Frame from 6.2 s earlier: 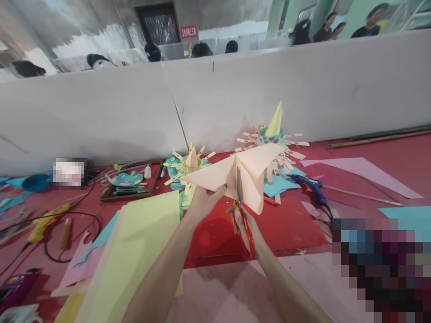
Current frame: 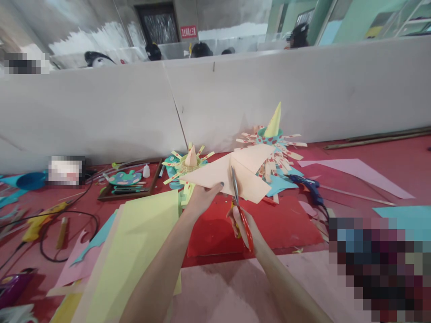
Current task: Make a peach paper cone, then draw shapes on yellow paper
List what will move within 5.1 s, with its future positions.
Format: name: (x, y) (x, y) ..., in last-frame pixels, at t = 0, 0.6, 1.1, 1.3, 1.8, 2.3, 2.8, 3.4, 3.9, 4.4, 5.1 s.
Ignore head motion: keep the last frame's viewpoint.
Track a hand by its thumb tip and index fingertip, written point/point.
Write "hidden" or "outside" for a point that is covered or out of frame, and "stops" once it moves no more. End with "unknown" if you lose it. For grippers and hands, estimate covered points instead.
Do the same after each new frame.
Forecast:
peach paper sheet: (215, 173) (222, 178) (227, 182) stops
red and yellow scissors: (238, 206) (244, 206) (248, 206) (250, 206) (250, 206) (250, 206) stops
peach paper offcut: (253, 170) (262, 179) (268, 183) (268, 182) (269, 181) (268, 182) (265, 181) stops
left hand: (221, 183)/(220, 181) (227, 190)/(229, 186) (232, 193)/(234, 194) (233, 194)/(236, 197) (234, 194)/(236, 198) (234, 194)/(235, 192) (233, 193)/(238, 197) (226, 182)/(225, 178) stops

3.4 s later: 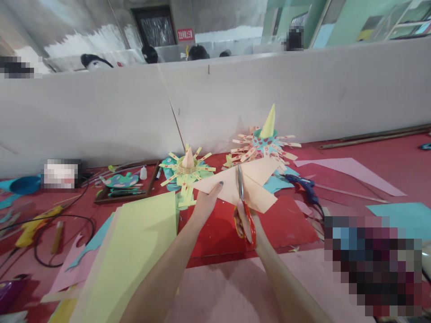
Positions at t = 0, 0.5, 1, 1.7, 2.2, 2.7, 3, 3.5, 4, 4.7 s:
peach paper sheet: (224, 183) (223, 183) (224, 184) (222, 184) (221, 185) (210, 179) (201, 192) (210, 196) (222, 201) (229, 200)
red and yellow scissors: (242, 205) (243, 207) (244, 207) (242, 208) (242, 208) (242, 207) (242, 192) (247, 198) (253, 200) (253, 200)
peach paper offcut: (259, 181) (260, 182) (261, 183) (258, 183) (251, 191) (251, 189) (248, 178) (244, 174) stops
left hand: (222, 183)/(222, 179) (221, 184)/(222, 181) (222, 185)/(223, 181) (222, 184)/(223, 180) (221, 184)/(221, 181) (209, 179)/(213, 185) (202, 194)/(203, 194) (214, 201)/(214, 203) (224, 209)/(225, 212) (214, 200)/(221, 205)
right hand: (238, 200)/(235, 216) (239, 201)/(231, 213) (240, 201)/(233, 215) (238, 201)/(235, 217) (236, 202)/(237, 219) (235, 203)/(238, 210) (246, 202)/(249, 197) (251, 200)/(248, 200) (236, 209)/(234, 210) (253, 199)/(250, 198)

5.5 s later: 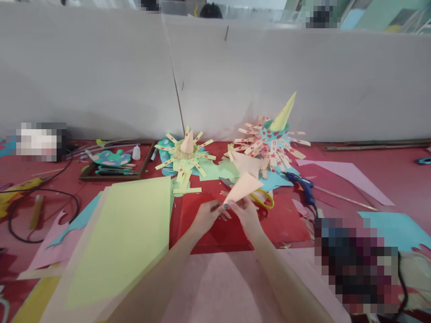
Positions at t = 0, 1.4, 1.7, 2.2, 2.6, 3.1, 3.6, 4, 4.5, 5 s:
peach paper sheet: (242, 188) (230, 182) (229, 183) (230, 181) (233, 184) (232, 187) (233, 191) (231, 195) (230, 198) (229, 200)
left hand: (228, 203)/(226, 211) (229, 212)/(233, 208) (230, 211)/(234, 209) (230, 207)/(233, 206) (231, 207)/(234, 207) (232, 207)/(233, 213) (232, 207)/(232, 209) (229, 202)/(228, 208) (226, 199)/(226, 205) (223, 197)/(223, 202)

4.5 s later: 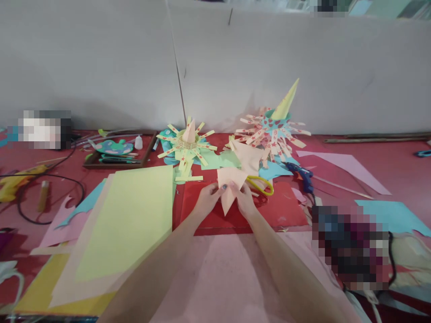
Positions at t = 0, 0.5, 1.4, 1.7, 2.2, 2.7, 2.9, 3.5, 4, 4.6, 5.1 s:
peach paper sheet: (230, 185) (229, 187) (229, 189) (228, 189) (228, 189) (228, 189) (228, 189) (229, 185) (233, 181) (235, 171) (235, 169)
left hand: (226, 185)/(226, 191) (224, 183)/(223, 189) (219, 179)/(218, 189) (218, 179)/(217, 188) (218, 179)/(215, 191) (219, 179)/(213, 192) (220, 180)/(217, 190) (229, 187)/(226, 182) (233, 192)/(231, 188) (234, 193)/(230, 192) (233, 198)/(233, 192)
right hand: (231, 182)/(228, 179) (233, 182)/(230, 178) (232, 183)/(230, 178) (232, 183)/(230, 177) (232, 184)/(231, 178) (233, 183)/(231, 177) (234, 183)/(232, 175) (235, 182)/(233, 174) (237, 181)/(237, 176) (235, 181)/(234, 178) (233, 182)/(233, 177)

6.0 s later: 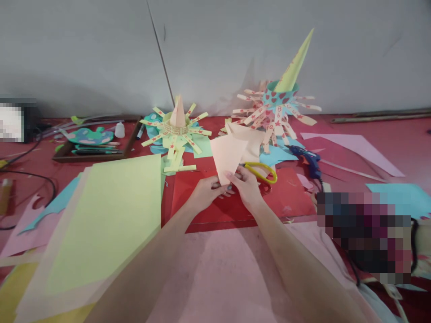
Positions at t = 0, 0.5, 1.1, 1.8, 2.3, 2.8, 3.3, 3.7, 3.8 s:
left hand: (229, 186)/(233, 182) (226, 180)/(225, 185) (230, 184)/(234, 190) (229, 188)/(232, 195) (229, 184)/(232, 186) (229, 188)/(231, 191) (229, 198)/(234, 186) (228, 184)/(230, 187) (224, 179)/(225, 184)

